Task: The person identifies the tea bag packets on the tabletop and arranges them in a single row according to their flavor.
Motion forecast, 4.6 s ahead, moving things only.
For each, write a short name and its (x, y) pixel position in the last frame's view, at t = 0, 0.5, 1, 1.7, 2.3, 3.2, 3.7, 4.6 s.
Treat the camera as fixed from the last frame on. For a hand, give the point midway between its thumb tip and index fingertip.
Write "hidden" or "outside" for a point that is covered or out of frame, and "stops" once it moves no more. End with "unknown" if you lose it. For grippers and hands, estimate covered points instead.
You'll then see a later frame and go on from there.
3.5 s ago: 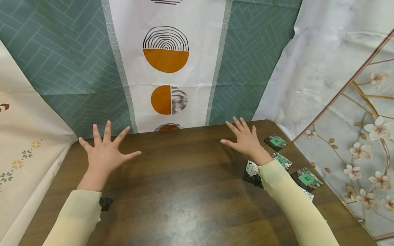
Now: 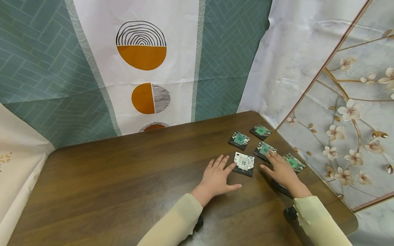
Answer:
white and black tea packet: (244, 164) (244, 164) (244, 164) (243, 163) (241, 164) (216, 160) (203, 160) (174, 162)
left hand: (237, 174) (244, 178) (250, 181) (249, 183) (246, 184) (220, 181) (207, 180) (178, 181)

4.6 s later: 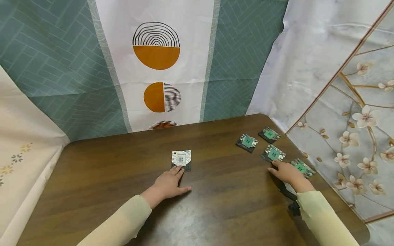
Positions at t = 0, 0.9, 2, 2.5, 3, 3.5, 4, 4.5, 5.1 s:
white and black tea packet: (182, 161) (146, 161) (123, 162) (123, 163) (114, 164) (109, 163) (107, 162) (107, 162) (103, 161)
left hand: (185, 180) (149, 178) (128, 179) (128, 179) (119, 177) (113, 177) (110, 176) (110, 176) (106, 175)

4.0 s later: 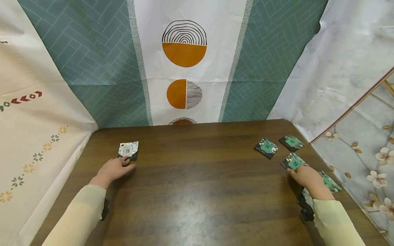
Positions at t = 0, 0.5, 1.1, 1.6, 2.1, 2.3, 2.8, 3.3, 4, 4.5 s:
white and black tea packet: (311, 199) (311, 199) (311, 199) (311, 199) (311, 199) (311, 199) (313, 200) (302, 194) (262, 175) (242, 165)
right hand: (292, 176) (293, 175) (292, 177) (291, 178) (295, 172) (301, 180) (304, 213) (291, 208) (255, 190) (235, 180)

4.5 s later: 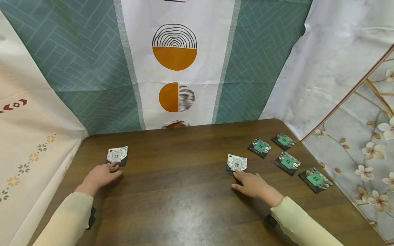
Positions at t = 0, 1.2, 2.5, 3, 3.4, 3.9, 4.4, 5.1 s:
white and black tea packet: (236, 165) (175, 155) (144, 155) stops
right hand: (231, 181) (169, 168) (136, 167) (134, 167) (135, 162) (167, 158) (215, 161) (251, 157)

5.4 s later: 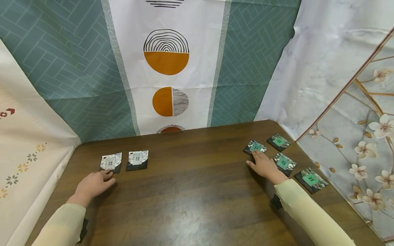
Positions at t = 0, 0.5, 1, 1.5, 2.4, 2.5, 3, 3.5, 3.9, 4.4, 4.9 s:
green and black tea packet: (255, 149) (255, 149) (251, 149) (238, 150) (207, 151) (204, 151) (189, 153) (177, 155) (169, 156) (162, 157) (162, 157)
right hand: (248, 157) (250, 158) (247, 158) (236, 160) (207, 161) (204, 161) (189, 163) (176, 165) (168, 166) (161, 167) (161, 168)

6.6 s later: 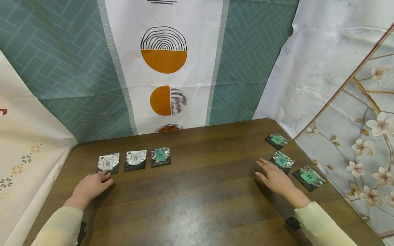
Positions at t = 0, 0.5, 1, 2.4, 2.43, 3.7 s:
green and black tea packet: (282, 161) (282, 162) (278, 161) (233, 152) (232, 152) (201, 150)
right hand: (254, 168) (275, 171) (271, 172) (232, 163) (231, 163) (202, 160)

